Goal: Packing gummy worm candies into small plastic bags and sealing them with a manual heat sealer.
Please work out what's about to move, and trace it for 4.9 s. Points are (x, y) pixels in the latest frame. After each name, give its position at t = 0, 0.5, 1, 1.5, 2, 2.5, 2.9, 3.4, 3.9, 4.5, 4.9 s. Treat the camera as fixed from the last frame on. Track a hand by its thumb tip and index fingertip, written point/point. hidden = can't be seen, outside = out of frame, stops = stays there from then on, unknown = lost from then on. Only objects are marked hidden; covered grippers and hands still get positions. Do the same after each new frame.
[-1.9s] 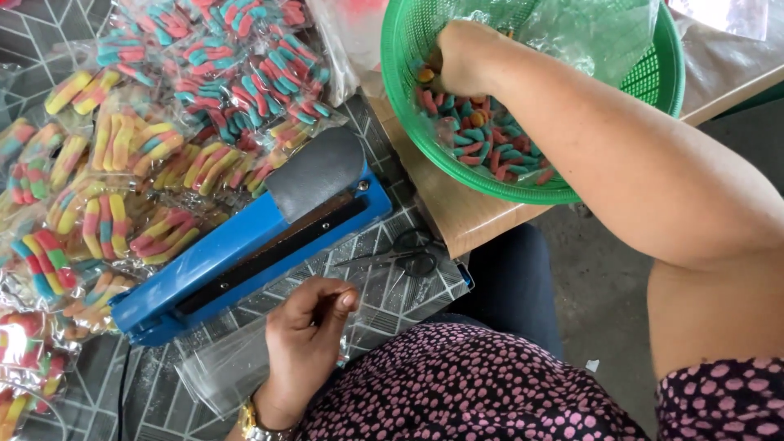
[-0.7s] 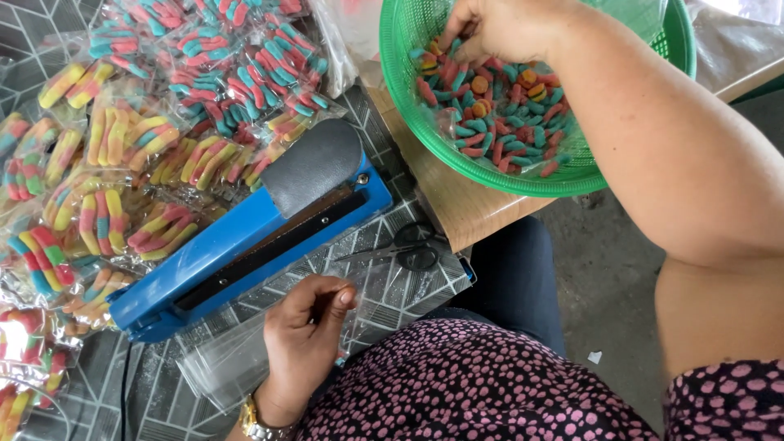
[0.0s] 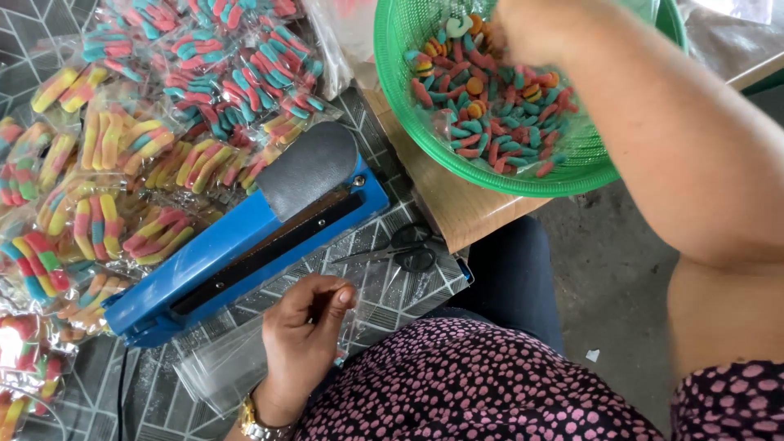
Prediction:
clear plastic bag with gummy worms: (352, 322) (351, 325) (341, 306) (337, 320) (342, 319) (337, 312) (334, 313) (338, 308) (343, 303) (352, 304) (362, 306)
bunch of pink and blue gummy worms: (459, 72) (468, 103) (481, 149) (358, 270) (349, 267) (357, 263) (360, 250) (358, 263) (360, 262) (356, 278) (361, 288)
left hand: (350, 295)/(347, 289) (349, 299)/(346, 294) (332, 295)/(341, 288) (326, 311)/(342, 303) (332, 307)/(354, 299) (327, 303)/(342, 291) (324, 307)/(340, 307) (330, 301)/(341, 284) (334, 299)/(342, 282) (355, 301)/(365, 275) (365, 307)/(369, 280)
right hand: (515, 68)/(494, 42) (511, 62)/(501, 60) (493, 127)/(489, 118) (380, 250)/(364, 242) (373, 259)/(364, 261) (378, 264)/(374, 258) (375, 250)/(376, 241) (374, 264)/(368, 247) (370, 253)/(358, 231) (353, 273)/(342, 260) (377, 274)/(341, 277)

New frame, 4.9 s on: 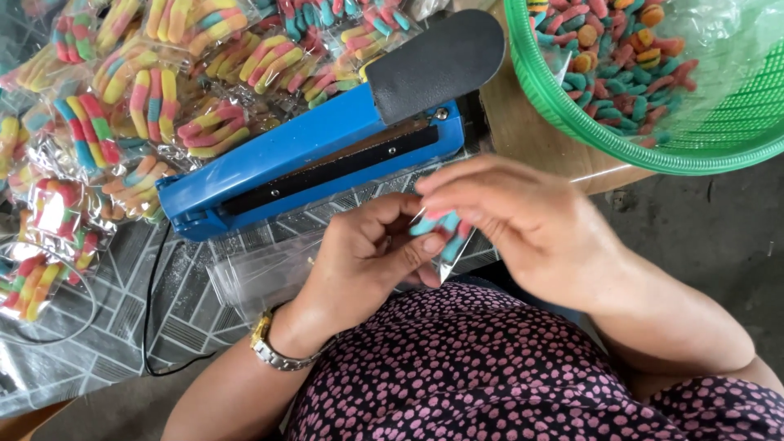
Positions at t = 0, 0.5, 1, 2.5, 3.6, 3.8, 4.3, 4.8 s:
clear plastic bag with gummy worms: (439, 247) (436, 243) (434, 244) (429, 250) (396, 276) (386, 263) (355, 231) (357, 229)
bunch of pink and blue gummy worms: (442, 228) (436, 224) (431, 226) (419, 239) (397, 276) (378, 252) (338, 203) (345, 198)
left hand: (442, 249)/(446, 222) (437, 236)/(444, 205) (435, 231)/(443, 219) (435, 252)/(442, 231) (394, 334)/(403, 252) (402, 268)/(403, 255) (360, 212)/(347, 231) (358, 217)/(373, 219)
right hand: (464, 217)/(428, 210) (459, 215)/(445, 184) (435, 216)/(418, 201) (417, 220)/(438, 223) (420, 259)/(414, 245) (377, 212)/(373, 215) (350, 254)/(319, 180) (339, 208)/(346, 154)

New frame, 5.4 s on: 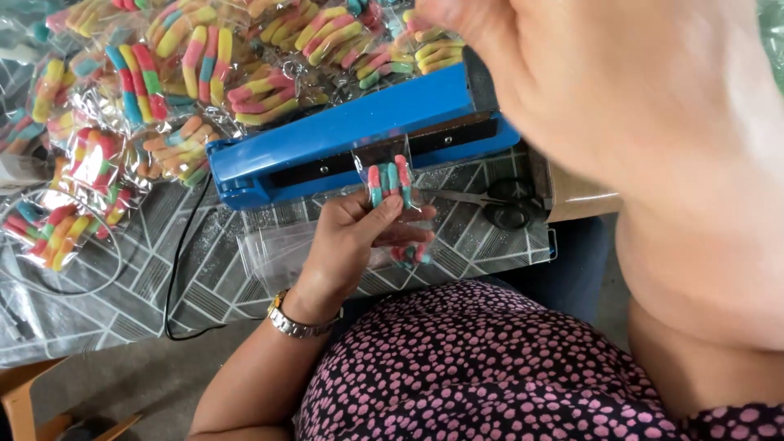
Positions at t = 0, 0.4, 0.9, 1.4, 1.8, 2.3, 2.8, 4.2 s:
blue heat sealer with black-handled lever: (382, 125) (380, 129) (379, 133) (383, 131) (384, 139) (380, 141) stops

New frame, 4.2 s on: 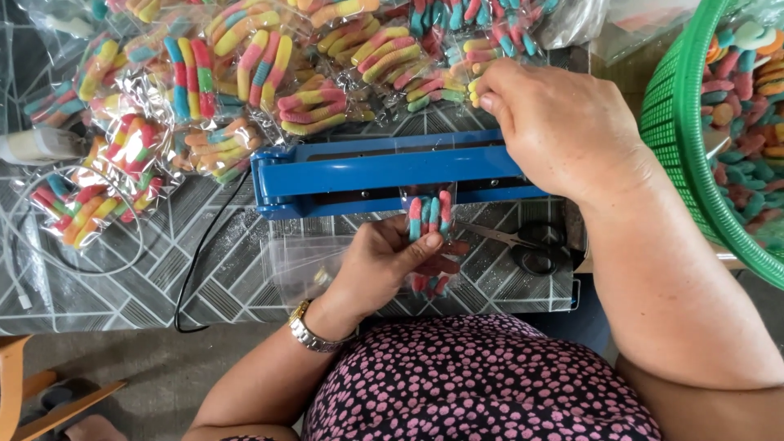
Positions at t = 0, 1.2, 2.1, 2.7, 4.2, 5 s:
clear plastic bag with gummy worms: (430, 239) (432, 240) (431, 246) (431, 247) (426, 247) (464, 280)
bunch of pink and blue gummy worms: (429, 214) (430, 213) (428, 216) (427, 216) (427, 220) (467, 283)
blue heat sealer with black-handled lever: (418, 172) (420, 168) (440, 165) stops
left hand: (440, 241)/(455, 242) (440, 239)/(452, 239) (438, 238)/(453, 243) (438, 237)/(443, 249) (447, 233)/(450, 237) (456, 307)/(463, 253)
right hand: (487, 99)/(488, 88) (494, 94)/(495, 89) (501, 221)/(485, 204) (438, 255)/(450, 174) (445, 203)/(435, 202) (508, 280)/(554, 245)

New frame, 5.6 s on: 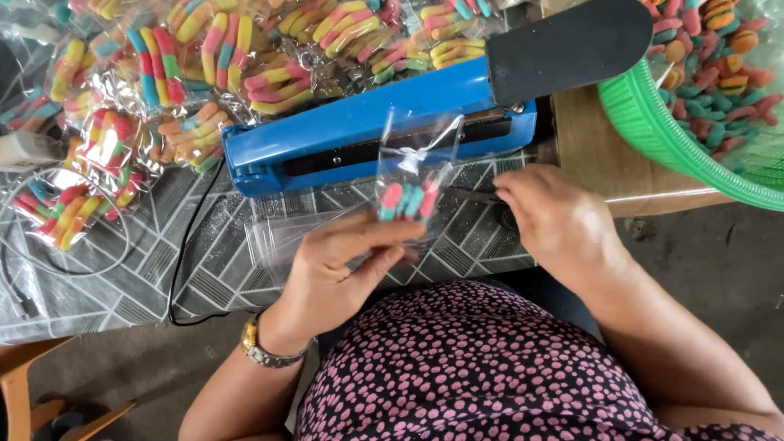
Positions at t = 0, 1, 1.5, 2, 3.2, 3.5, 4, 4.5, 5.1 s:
clear plastic bag with gummy worms: (410, 202) (419, 220) (445, 222) (453, 227) (439, 239) (412, 228) hidden hidden hidden
bunch of pink and blue gummy worms: (408, 201) (429, 179) (458, 195) (465, 202) (449, 217) (414, 221) hidden hidden hidden
black-handled scissors: (486, 197) (529, 267) (504, 266) (489, 264) (479, 281) (515, 278) (459, 222) (471, 199) (470, 192)
left hand: (402, 256)/(415, 230) (417, 259)/(436, 188) (440, 268)/(471, 207) (443, 269)/(476, 212) (445, 290)/(467, 225) (403, 285)/(429, 238) outside (389, 237)/(391, 235) (393, 227)/(373, 198)
right hand: (505, 195)/(502, 182) (535, 310)/(513, 260) (512, 302)/(492, 260) (498, 303)/(482, 264) (497, 316)/(475, 281) (532, 320)/(493, 270) (486, 239)/(470, 210) (491, 218)/(487, 203) (478, 213)/(474, 216)

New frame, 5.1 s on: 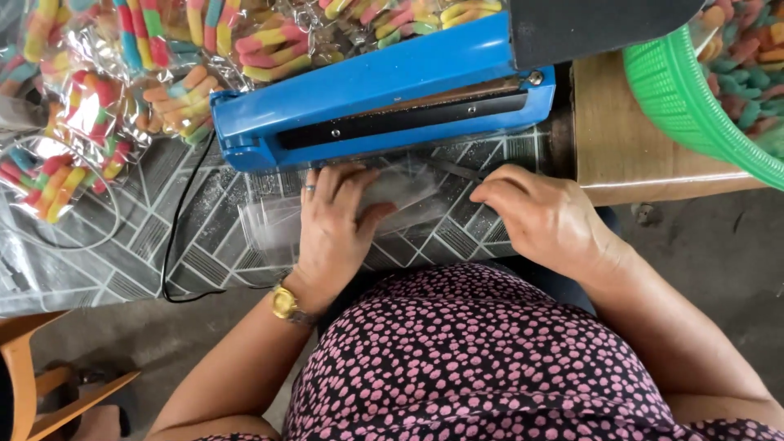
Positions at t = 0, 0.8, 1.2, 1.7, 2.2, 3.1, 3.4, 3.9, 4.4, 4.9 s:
empty clear plastic bag: (386, 203) (398, 203) (415, 209) (433, 212) (382, 209) (423, 183) (460, 193) (460, 199) (462, 195) (455, 190)
left hand: (396, 208)/(376, 178) (397, 195)/(387, 196) (426, 209)/(410, 213) (453, 209)/(449, 191) (355, 180)/(359, 174) (476, 208)/(475, 208) (480, 207)/(489, 189) (483, 216)/(489, 198) (485, 219)/(494, 199) (474, 211)/(481, 199)
right hand: (488, 196)/(483, 199) (478, 197)/(474, 194) (441, 225)/(444, 176) (466, 189)/(467, 195) (431, 201)/(441, 194) (495, 189)/(495, 187) (675, 144)/(657, 121) (782, 27)/(738, 3) (739, 32)/outside outside

